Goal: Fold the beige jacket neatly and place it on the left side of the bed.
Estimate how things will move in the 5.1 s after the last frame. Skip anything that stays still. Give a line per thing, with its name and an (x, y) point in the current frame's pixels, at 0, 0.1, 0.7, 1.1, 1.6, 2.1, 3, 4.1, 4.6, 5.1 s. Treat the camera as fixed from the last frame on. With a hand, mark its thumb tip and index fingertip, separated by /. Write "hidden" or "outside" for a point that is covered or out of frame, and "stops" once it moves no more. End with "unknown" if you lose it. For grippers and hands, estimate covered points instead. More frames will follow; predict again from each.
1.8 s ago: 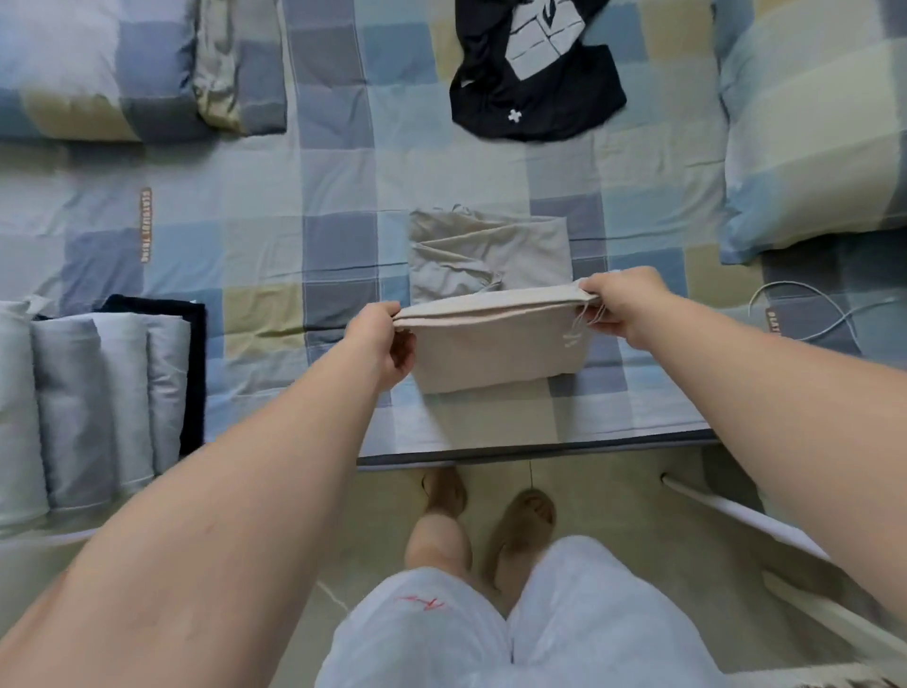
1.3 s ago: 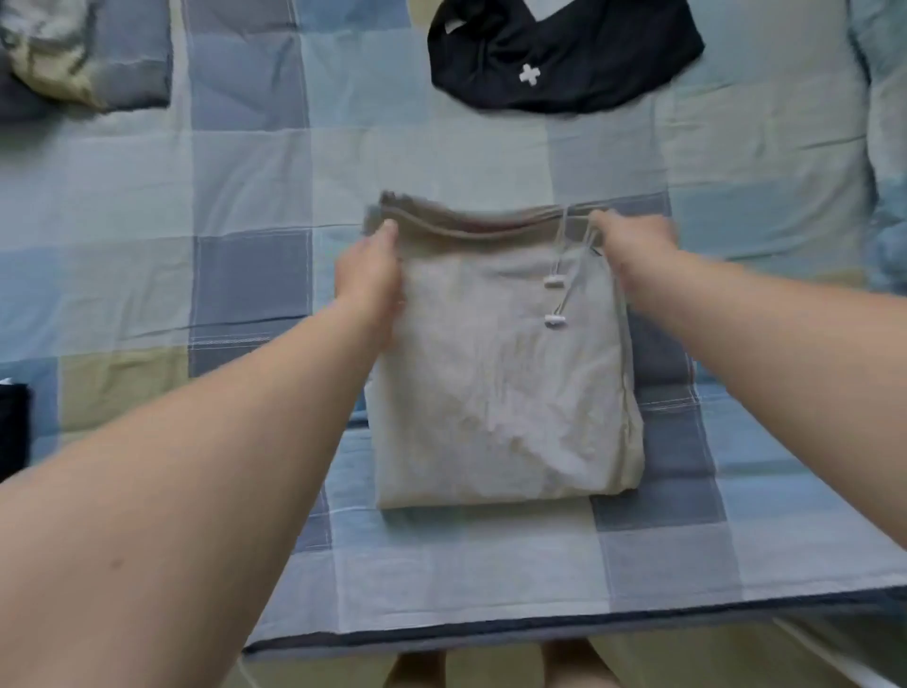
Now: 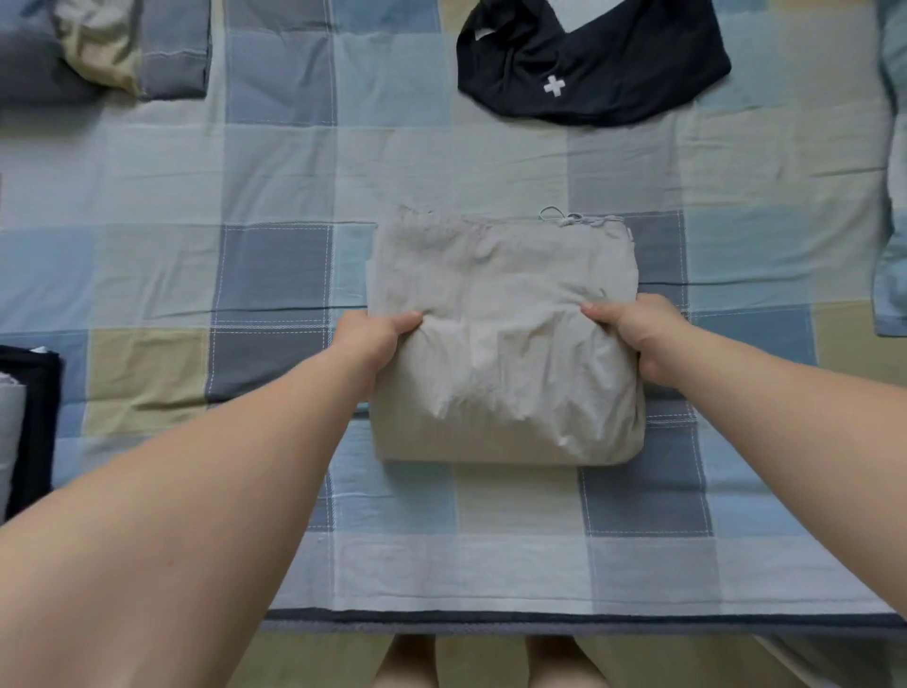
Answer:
beige jacket: (505, 340) (507, 318) (476, 329) (481, 379) (481, 381) (474, 386) hidden outside outside outside
left hand: (424, 317)/(408, 319) (421, 279)/(402, 286) (377, 343)/(368, 358) (394, 390)/(356, 343) (437, 400)/(430, 346) (392, 376)/(372, 382) unknown
right hand: (575, 313)/(582, 307) (588, 273)/(597, 265) (584, 332)/(592, 337) (574, 379)/(613, 323) (532, 401)/(544, 341) (540, 384)/(554, 372) unknown

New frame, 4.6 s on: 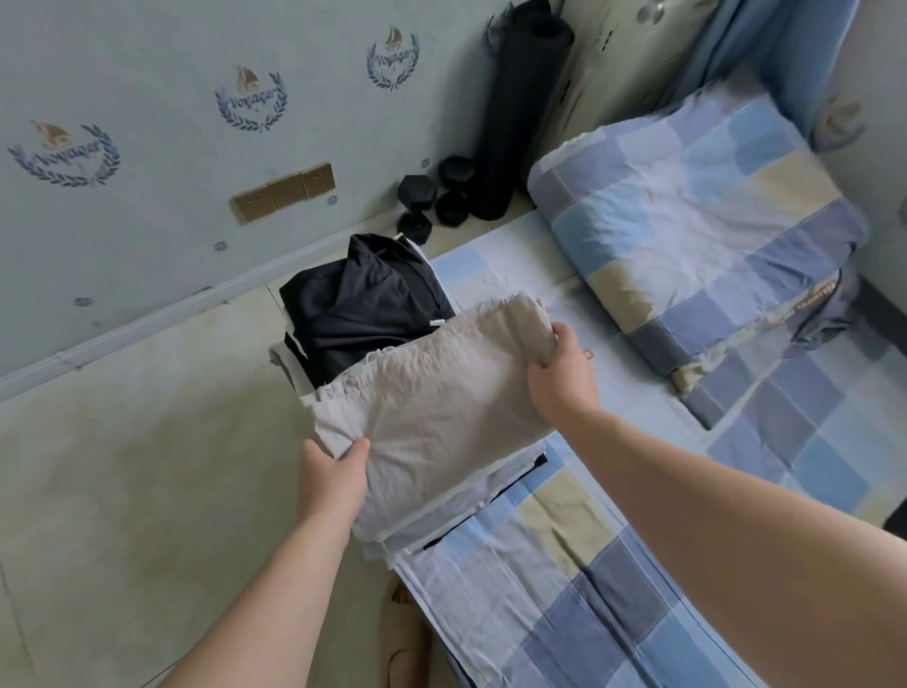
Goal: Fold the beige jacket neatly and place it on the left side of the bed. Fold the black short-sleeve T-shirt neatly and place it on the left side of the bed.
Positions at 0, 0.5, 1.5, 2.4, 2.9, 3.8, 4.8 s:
black printed T-shirt: (898, 519) (898, 519) (898, 519) (898, 519) outside outside outside
left hand: (364, 438)/(340, 445) (431, 419)/(408, 372) unknown
right hand: (541, 367)/(545, 328) (487, 381)/(489, 338) unknown

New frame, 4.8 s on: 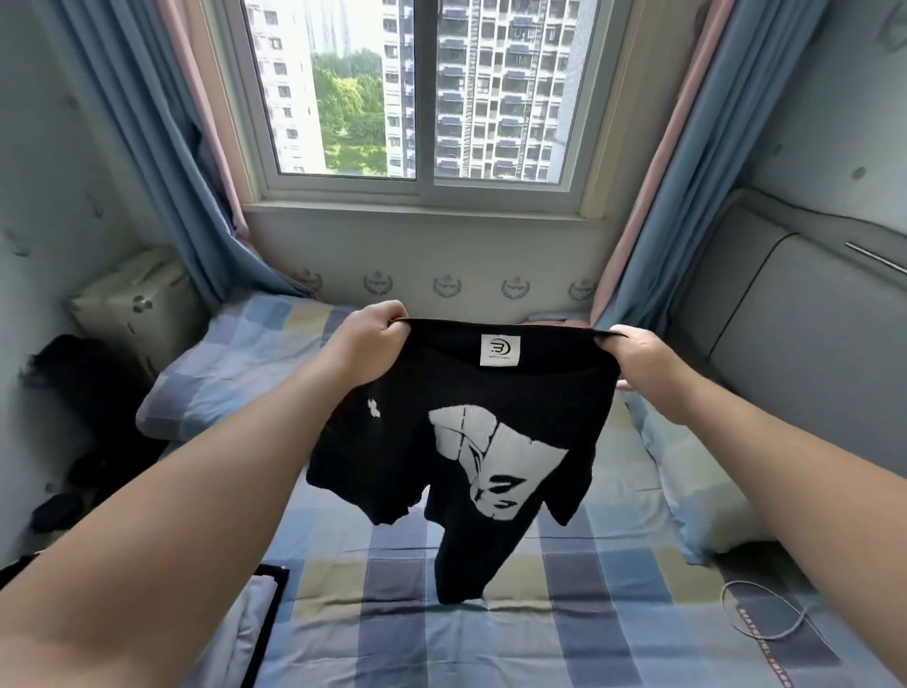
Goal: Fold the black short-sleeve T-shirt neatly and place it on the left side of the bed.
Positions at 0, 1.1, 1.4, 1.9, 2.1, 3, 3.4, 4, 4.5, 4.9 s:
black printed T-shirt: (479, 447) (514, 531) (480, 493) (474, 513) (474, 513) (481, 528) (491, 535) (486, 535) (473, 532) (469, 526)
left hand: (397, 322)/(399, 337) (440, 407)/(430, 417) (423, 396)/(421, 406) (453, 472)/(446, 451) (460, 533)/(451, 513) (487, 622)/(494, 616) (515, 645)/(522, 631) (375, 646)/(383, 631) (351, 639)/(359, 629) (369, 622)/(373, 621)
right hand: (598, 339)/(586, 351) (601, 423)/(606, 432) (530, 403)/(533, 413) (488, 472)/(502, 450) (506, 520)/(515, 495) (573, 615)/(568, 615) (596, 618)/(589, 598) (484, 665)/(476, 634) (439, 642)/(432, 616) (429, 606)/(425, 590)

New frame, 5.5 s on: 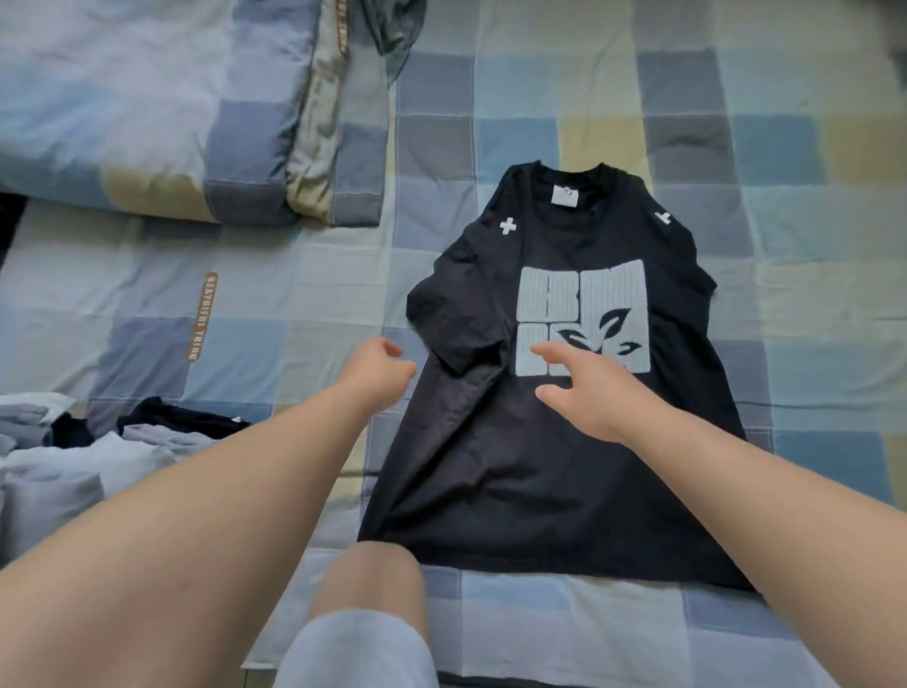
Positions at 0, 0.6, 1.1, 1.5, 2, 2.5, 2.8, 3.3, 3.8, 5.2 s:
black printed T-shirt: (574, 380) (521, 349) (475, 313) (463, 309) (460, 310) (440, 295) (441, 298) (520, 348) (524, 375) (561, 378)
left hand: (412, 361)/(398, 351) (397, 224)/(392, 230) (367, 217)/(362, 212) (345, 202)/(338, 188) (333, 218)/(345, 197) (295, 186)/(310, 179) (316, 199)/(328, 188) (414, 240)/(417, 215) (608, 272)/(610, 241) (673, 256)/(663, 225)
right hand: (541, 384)/(533, 342) (478, 299)/(490, 261) (425, 267)/(427, 230) (420, 264)/(426, 230) (407, 270)/(410, 243) (409, 264)/(410, 239) (382, 260)/(371, 244) (485, 267)/(489, 249) (661, 265)/(677, 254) (790, 275)/(786, 276)

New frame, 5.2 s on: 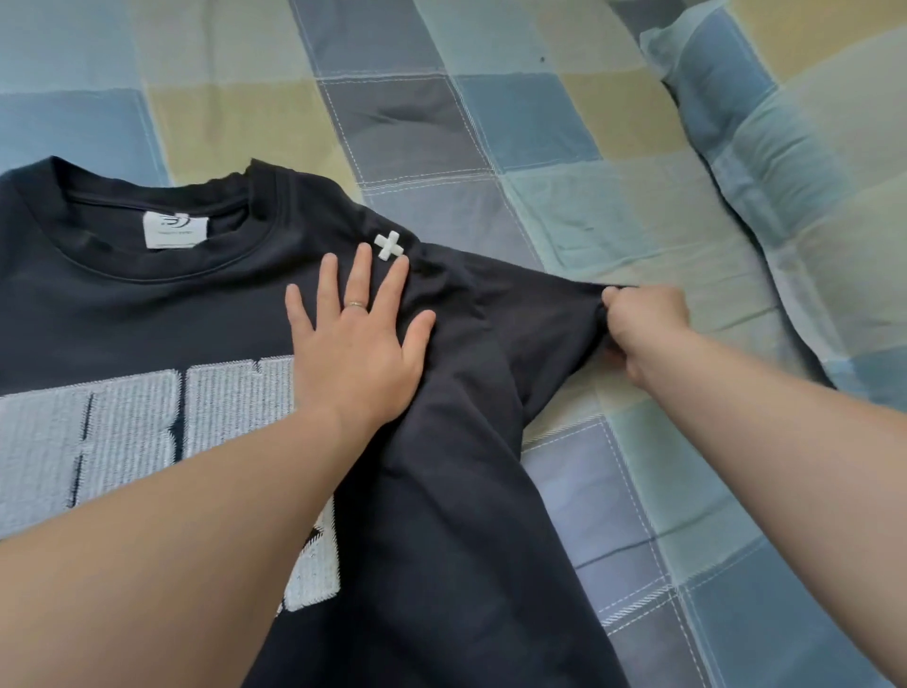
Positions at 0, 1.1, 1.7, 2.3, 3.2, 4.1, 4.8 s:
black printed T-shirt: (305, 582) (284, 557) (345, 527) (322, 563) (285, 442) (298, 450) (250, 524)
left hand: (422, 307)/(392, 253) (366, 286)/(347, 246) (377, 289)/(353, 242) (382, 289)/(355, 244) (439, 302)/(385, 255) (494, 322)/(453, 277) (509, 328)/(457, 282)
right hand: (602, 294)/(599, 296) (451, 301)/(462, 307) (412, 229)/(439, 267) (506, 243)/(517, 288) (589, 314)/(577, 298) (629, 354)/(621, 343) (590, 263)/(592, 278)

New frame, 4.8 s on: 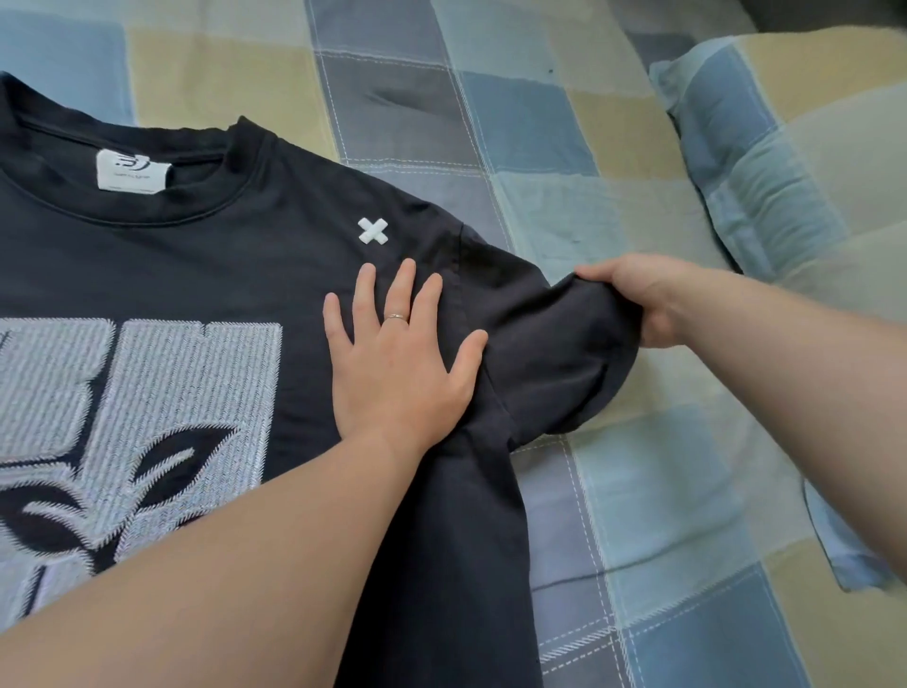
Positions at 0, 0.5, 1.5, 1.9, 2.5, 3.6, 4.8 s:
black printed T-shirt: (156, 504) (149, 498) (209, 437) (198, 440) (144, 478) outside outside
left hand: (476, 326)/(430, 273) (475, 328)/(432, 274) (474, 329)/(433, 275) (480, 334)/(439, 282) (440, 323)/(442, 276) outside unknown
right hand: (572, 274)/(571, 290) (587, 321)/(564, 324) (566, 437)/(570, 433) (596, 409)/(600, 415) (513, 371)/(524, 313) outside outside

